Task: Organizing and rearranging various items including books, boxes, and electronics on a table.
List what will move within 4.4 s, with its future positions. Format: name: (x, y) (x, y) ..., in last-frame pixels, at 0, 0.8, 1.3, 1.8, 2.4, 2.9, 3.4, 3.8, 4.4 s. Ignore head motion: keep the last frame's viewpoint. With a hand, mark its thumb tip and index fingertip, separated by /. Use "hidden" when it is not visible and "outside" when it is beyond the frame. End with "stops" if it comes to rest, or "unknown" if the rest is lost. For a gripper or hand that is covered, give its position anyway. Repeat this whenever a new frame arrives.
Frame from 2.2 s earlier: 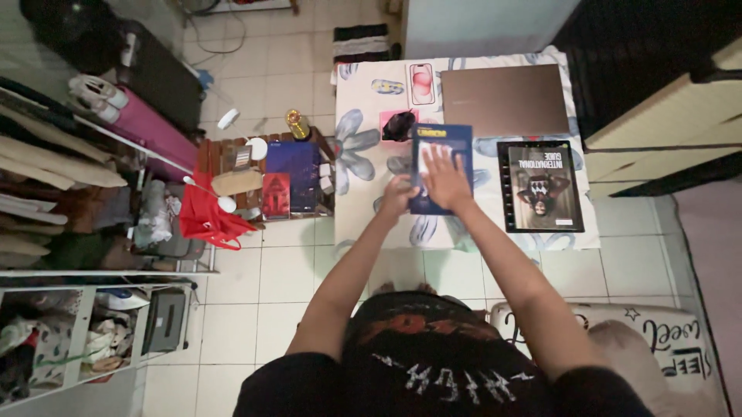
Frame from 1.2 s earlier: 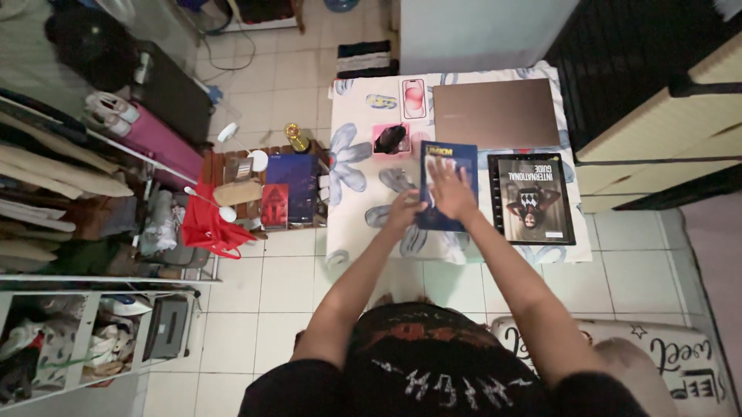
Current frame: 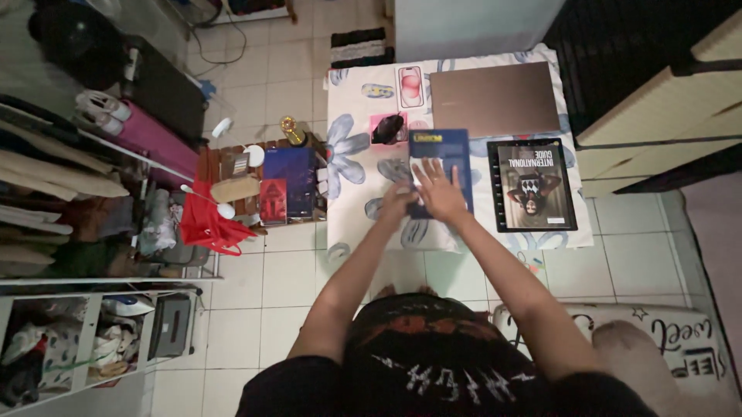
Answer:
blue UMKM book: (439, 174) (442, 179) (424, 167) (439, 183) (421, 168) (437, 183) (422, 169) (432, 178) (426, 167)
white tissue: (424, 170) (436, 149) (432, 171) (441, 149) (427, 171) (434, 152) (420, 174) (443, 150) (414, 166)
left hand: (420, 189)/(412, 178) (422, 196)/(414, 183) (408, 186)/(400, 175) (418, 199)/(409, 185) (405, 187)/(395, 175) (416, 198)/(407, 185) (404, 186)/(394, 176) (413, 191)/(406, 180) (404, 187)/(396, 175)
right hand: (417, 186)/(410, 164) (423, 165)/(422, 141) (422, 188)/(420, 165) (425, 162)/(429, 138) (417, 189)/(415, 167) (420, 168)/(421, 146) (410, 192)/(407, 170) (430, 167)/(437, 144) (403, 184)/(402, 161)

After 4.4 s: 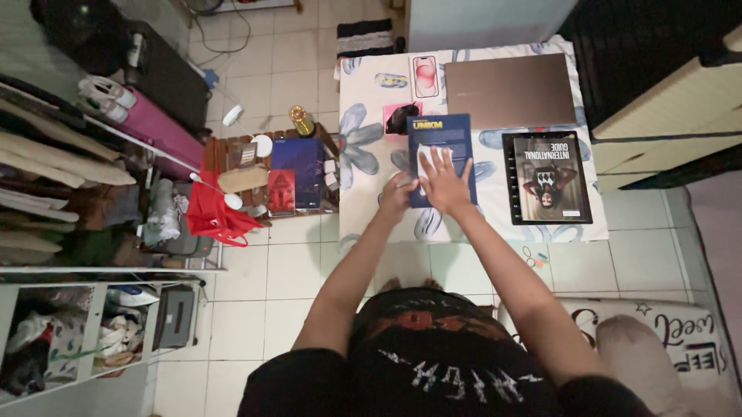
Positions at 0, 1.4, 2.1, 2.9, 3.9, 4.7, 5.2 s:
blue UMKM book: (442, 160) (448, 168) (452, 169) (459, 176) (458, 165) (526, 179) (534, 180)
white tissue: (431, 159) (460, 159) (439, 165) (450, 146) (481, 153) (552, 166) (560, 169)
left hand: (418, 180)/(409, 169) (428, 183)/(421, 171) (429, 185)/(423, 177) (440, 191)/(434, 177) (439, 179)/(435, 169) (508, 191)/(499, 180) (525, 197)/(514, 187)
right hand: (420, 177)/(418, 154) (449, 174)/(451, 151) (430, 183)/(425, 159) (437, 164)/(437, 139) (470, 163)/(481, 143) (546, 174)/(554, 156) (559, 178)/(560, 161)

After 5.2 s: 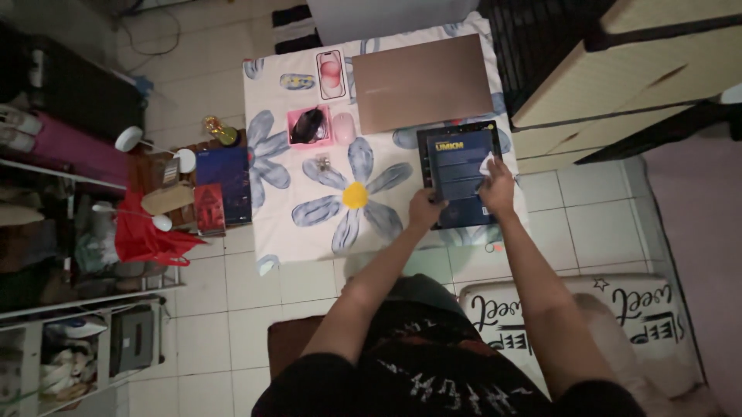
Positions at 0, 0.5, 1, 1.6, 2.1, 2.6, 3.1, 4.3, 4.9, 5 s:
blue UMKM book: (463, 180) (466, 180) (482, 179) stops
white tissue: (487, 166) (498, 165) (476, 163) (360, 160) (257, 167) (210, 164) (184, 167) (221, 198) (213, 203) (212, 205)
left hand: (449, 201)/(439, 190) (444, 203)/(438, 194) (420, 195)/(411, 186) (314, 189)/(307, 184) (223, 191)/(217, 184) (173, 185)/(167, 181) (152, 181)/(143, 177) (191, 212)/(199, 216) (219, 225)/(220, 226) (215, 232)/(216, 231)
right hand: (486, 176)/(487, 157) (497, 174)/(499, 157) (473, 183)/(475, 158) (363, 173)/(358, 154) (261, 178)/(255, 160) (216, 176)/(207, 158) (189, 178)/(179, 159) (221, 207)/(219, 193) (213, 213)/(212, 198) (213, 215)/(211, 201)

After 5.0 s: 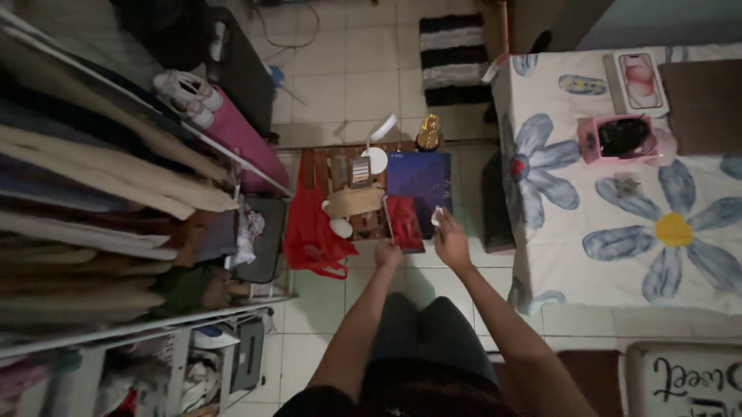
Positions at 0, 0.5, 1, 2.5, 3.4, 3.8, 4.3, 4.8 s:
white tissue: (437, 217) (453, 198) (503, 175) outside outside outside outside outside
small red book: (403, 222) (435, 202) (485, 177) (736, 208) outside outside outside outside
left hand: (400, 246)/(398, 246) (420, 230)/(418, 224) (461, 219)/(455, 195) (678, 224)/(664, 206) (724, 213)/(707, 197) (702, 211)/(701, 197) (721, 221)/(708, 204) (701, 217)/(685, 200)
right hand: (437, 229)/(436, 212) (453, 213)/(451, 192) (500, 193)/(500, 172) outside outside outside outside outside

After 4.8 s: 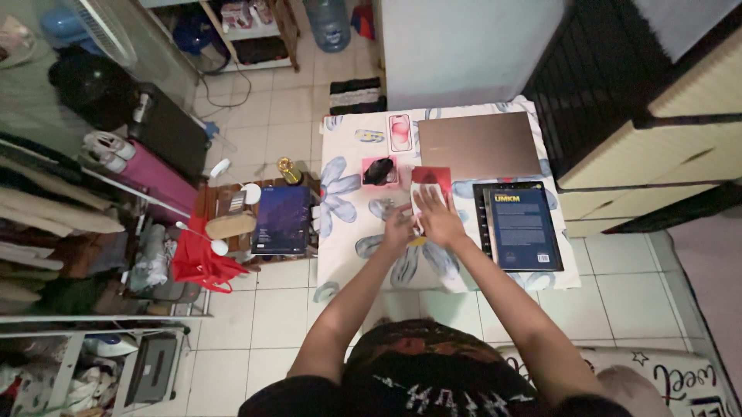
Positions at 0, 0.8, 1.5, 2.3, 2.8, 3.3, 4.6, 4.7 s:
white tissue: (424, 197) (425, 203) (440, 183) (428, 186) (443, 192) (434, 187) (437, 191) (433, 197)
left hand: (417, 216)/(412, 205) (413, 214)/(410, 200) (416, 213)/(412, 201) (418, 216)/(411, 197) (415, 220)/(403, 191) (421, 214)/(417, 203) (416, 216)/(412, 207) (411, 212)/(407, 202)
right hand: (417, 215)/(412, 192) (417, 218)/(416, 198) (430, 198)/(435, 177) (417, 203)/(416, 180) (432, 207)/(435, 186) (421, 203)/(423, 181) (427, 207)/(432, 186) (424, 212)/(429, 190)

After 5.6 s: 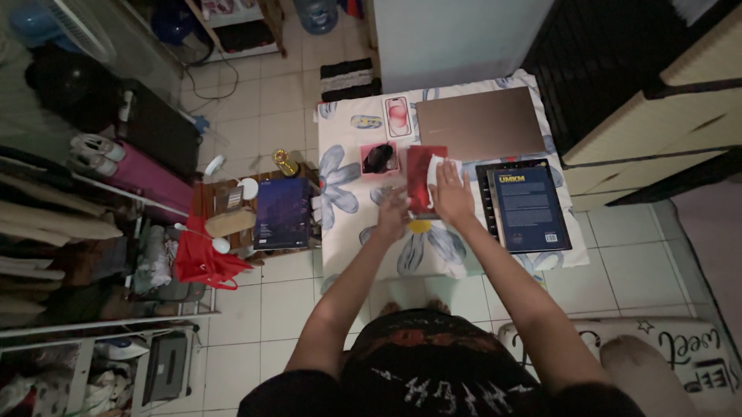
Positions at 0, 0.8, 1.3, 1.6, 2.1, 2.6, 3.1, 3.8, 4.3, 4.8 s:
white tissue: (442, 169) (438, 165) (426, 185) (419, 175) (434, 174) (416, 178) (431, 177) (426, 170) (422, 191) (429, 168)
right hand: (428, 183)/(437, 163) (426, 177)/(432, 157) (418, 201)/(418, 179) (409, 192)/(409, 169) (427, 187)/(432, 167) (406, 195)/(406, 172) (423, 191)/(427, 169) (417, 183)/(421, 163) (411, 204)/(414, 183) (418, 179)/(421, 160)

